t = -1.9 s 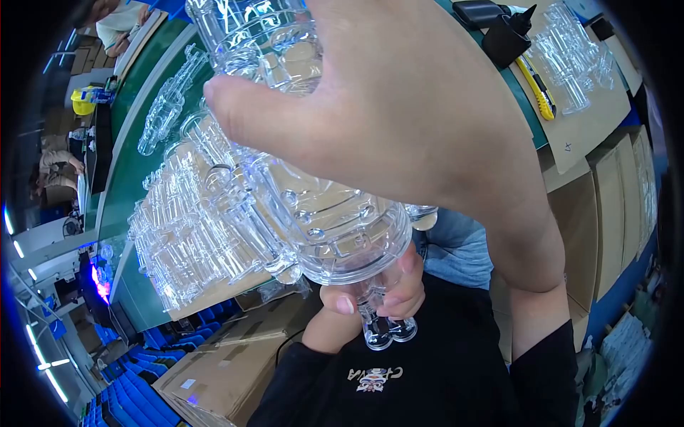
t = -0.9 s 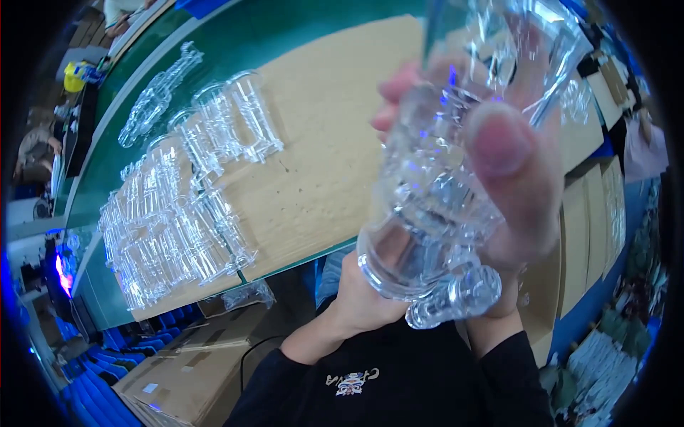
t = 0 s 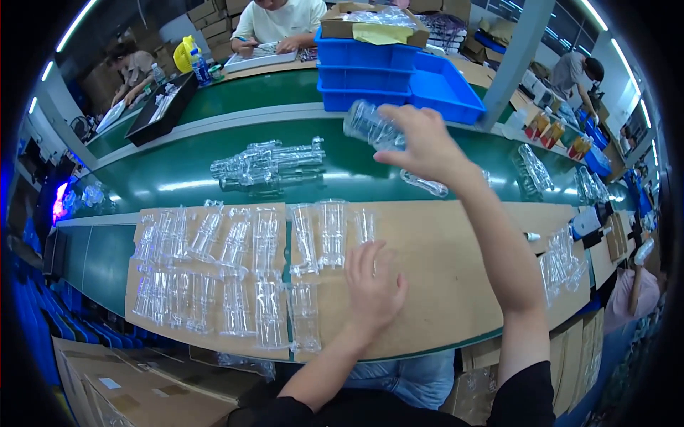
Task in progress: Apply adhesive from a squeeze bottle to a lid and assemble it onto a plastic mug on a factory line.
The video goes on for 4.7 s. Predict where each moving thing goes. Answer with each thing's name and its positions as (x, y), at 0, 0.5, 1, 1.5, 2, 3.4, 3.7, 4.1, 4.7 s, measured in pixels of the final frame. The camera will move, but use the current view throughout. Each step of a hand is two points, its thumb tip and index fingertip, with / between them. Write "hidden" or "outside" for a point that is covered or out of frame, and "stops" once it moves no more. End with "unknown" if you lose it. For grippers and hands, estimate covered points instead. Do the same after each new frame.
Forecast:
clear plastic mug with lid: (404, 144) (402, 156) (392, 153) stops
clear plastic tubular lid: (364, 233) (372, 239) (397, 252) (385, 288) (427, 375) (435, 388) stops
black squeeze bottle with black nozzle: (521, 265) (521, 265) (521, 265) (506, 280) (530, 343) (508, 353) stops
left hand: (398, 279)/(393, 255) (387, 285)/(397, 266) (400, 270)/(398, 248) (409, 304)/(398, 268) (433, 386)/(448, 355) (439, 393)/(456, 378) stops
right hand: (383, 152)/(384, 109) (369, 168)/(359, 137) (500, 308)/(513, 290) (524, 280)/(523, 263) (544, 339)/(535, 315) (535, 344)/(538, 310) (536, 346)/(541, 311) (537, 349)/(545, 315) (538, 369)/(546, 327)

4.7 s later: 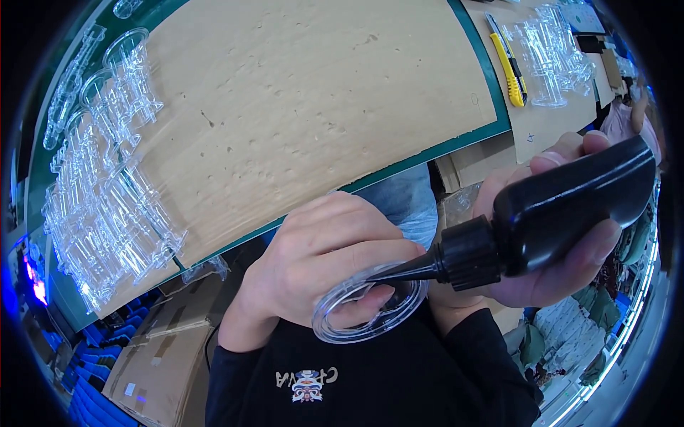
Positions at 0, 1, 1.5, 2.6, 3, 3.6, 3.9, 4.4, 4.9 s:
clear plastic tubular lid: (364, 291) (351, 291) (346, 292) (342, 290) (341, 284) (358, 280) (371, 281) stops
black squeeze bottle with black nozzle: (549, 216) (557, 229) (565, 238) (572, 244) (571, 242) (574, 220) (559, 213) (552, 214) (556, 222)
left hand: (391, 281)/(417, 252) (385, 281)/(405, 251) (382, 280)/(402, 251) (387, 281)/(397, 249) (386, 278)/(394, 241) (389, 290)/(398, 235) (397, 279)/(405, 243) (399, 280)/(406, 250) unknown
right hand: (609, 265)/(615, 147) (622, 261)/(614, 155) (616, 254)/(606, 146) (608, 262)/(603, 155) (605, 273)/(601, 166) (617, 237)/(603, 158) (605, 224)/(589, 142) (608, 239)/(592, 141) (611, 253)/(600, 144)

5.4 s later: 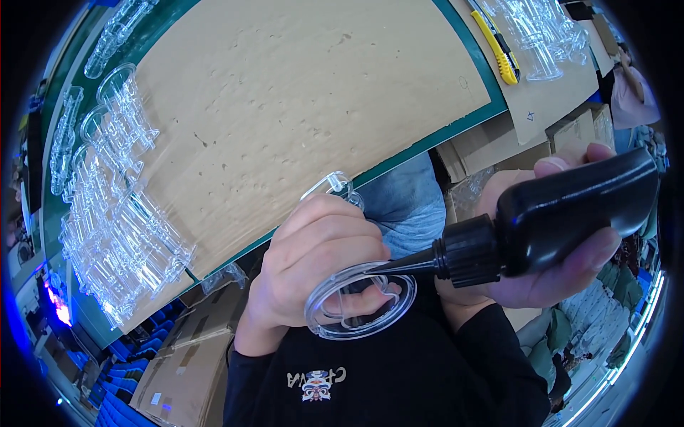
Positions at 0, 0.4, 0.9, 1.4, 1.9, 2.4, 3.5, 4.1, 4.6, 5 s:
clear plastic tubular lid: (356, 285) (349, 287) (342, 287) (337, 284) (332, 283) (329, 280) (347, 274) (364, 289) stops
black squeeze bottle with black nozzle: (552, 220) (552, 231) (553, 239) (552, 242) (553, 248) (551, 252) (569, 221) (558, 231) (553, 227) (548, 229)
left hand: (393, 281)/(391, 250) (394, 283)/(383, 253) (391, 286)/(377, 255) (388, 285)/(367, 251) (382, 282)/(360, 246) (382, 279)/(358, 242) (392, 268)/(392, 233) (400, 278)/(420, 256) stops
right hand: (618, 231)/(598, 116) (618, 230)/(599, 119) (618, 245)/(605, 136) (616, 235)/(601, 133) (616, 242)/(604, 146) (615, 240)/(604, 152) (617, 238)/(599, 143) (604, 246)/(587, 126) (597, 246)/(587, 122) (583, 282)/(595, 147)

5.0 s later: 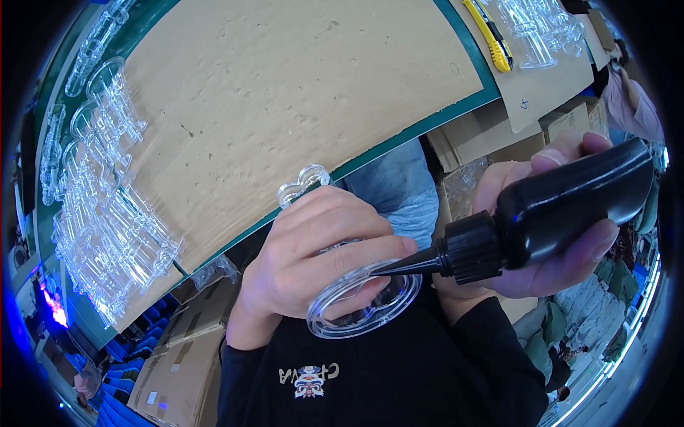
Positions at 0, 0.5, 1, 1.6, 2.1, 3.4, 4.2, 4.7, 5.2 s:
clear plastic tubular lid: (354, 280) (350, 282) (343, 283) (331, 281) (325, 280) (318, 277) (322, 273) (356, 281) (353, 282)
black squeeze bottle with black nozzle: (550, 211) (558, 222) (560, 230) (562, 232) (559, 237) (557, 246) (565, 252) (567, 217) (557, 219)
left hand: (391, 268)/(410, 246) (390, 270)/(408, 248) (385, 268)/(399, 247) (380, 269)/(383, 244) (377, 271)/(374, 239) (368, 263)/(363, 225) (366, 264)/(356, 216) (393, 276)/(388, 237) unknown
right hand: (590, 268)/(596, 126) (572, 305)/(606, 154) (572, 311)/(619, 175) (572, 293)/(616, 163) (574, 297)/(620, 187) (565, 306)/(616, 206) (552, 307)/(611, 195) (609, 237)/(597, 138) (597, 265)/(602, 154)

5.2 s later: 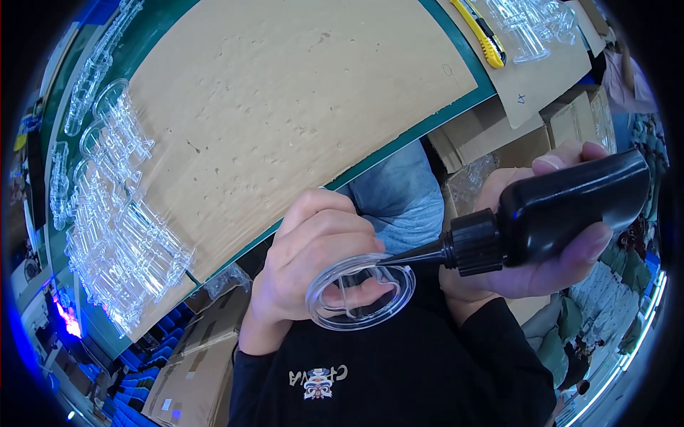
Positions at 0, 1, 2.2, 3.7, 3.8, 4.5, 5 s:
clear plastic tubular lid: (354, 284) (349, 286) (335, 287) (208, 91) (215, 87) stops
black squeeze bottle with black nozzle: (550, 212) (551, 224) (551, 234) outside outside outside outside
right hand: (595, 257)/(594, 141) (600, 248)/(596, 138) (602, 187)/(576, 107) outside outside outside outside

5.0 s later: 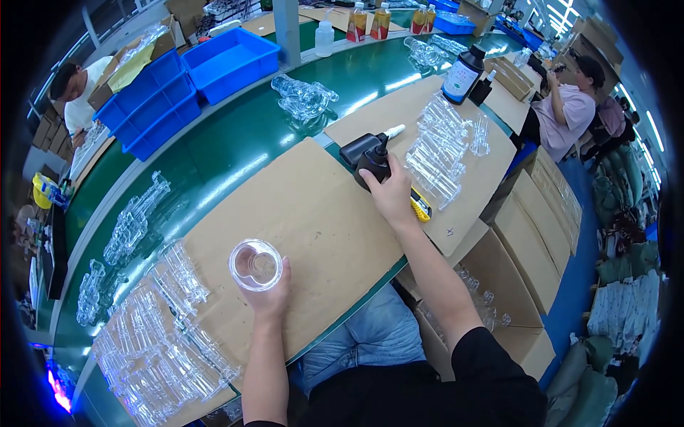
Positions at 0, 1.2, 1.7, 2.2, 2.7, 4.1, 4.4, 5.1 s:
clear plastic tubular lid: (256, 266) (286, 280) (279, 266) (297, 320) (324, 354) (353, 348) stops
clear plastic mug body: (303, 97) (304, 98) (243, 86) (460, 249) (444, 300) (452, 304) (455, 304) (443, 304)
left hand: (284, 263)/(246, 250) (307, 273)/(267, 253) (295, 266)/(255, 245) (307, 340)/(287, 288) (351, 361)/(319, 336) (358, 351)/(345, 327) (359, 349)/(347, 327) (365, 353)/(346, 327)
right hand: (365, 174)/(377, 160) (279, 94)/(292, 80) (224, 86)/(239, 51) (519, 270)/(524, 164) (504, 309)/(526, 235) (500, 321)/(480, 251) (502, 320)/(481, 251) (489, 312)/(451, 252)

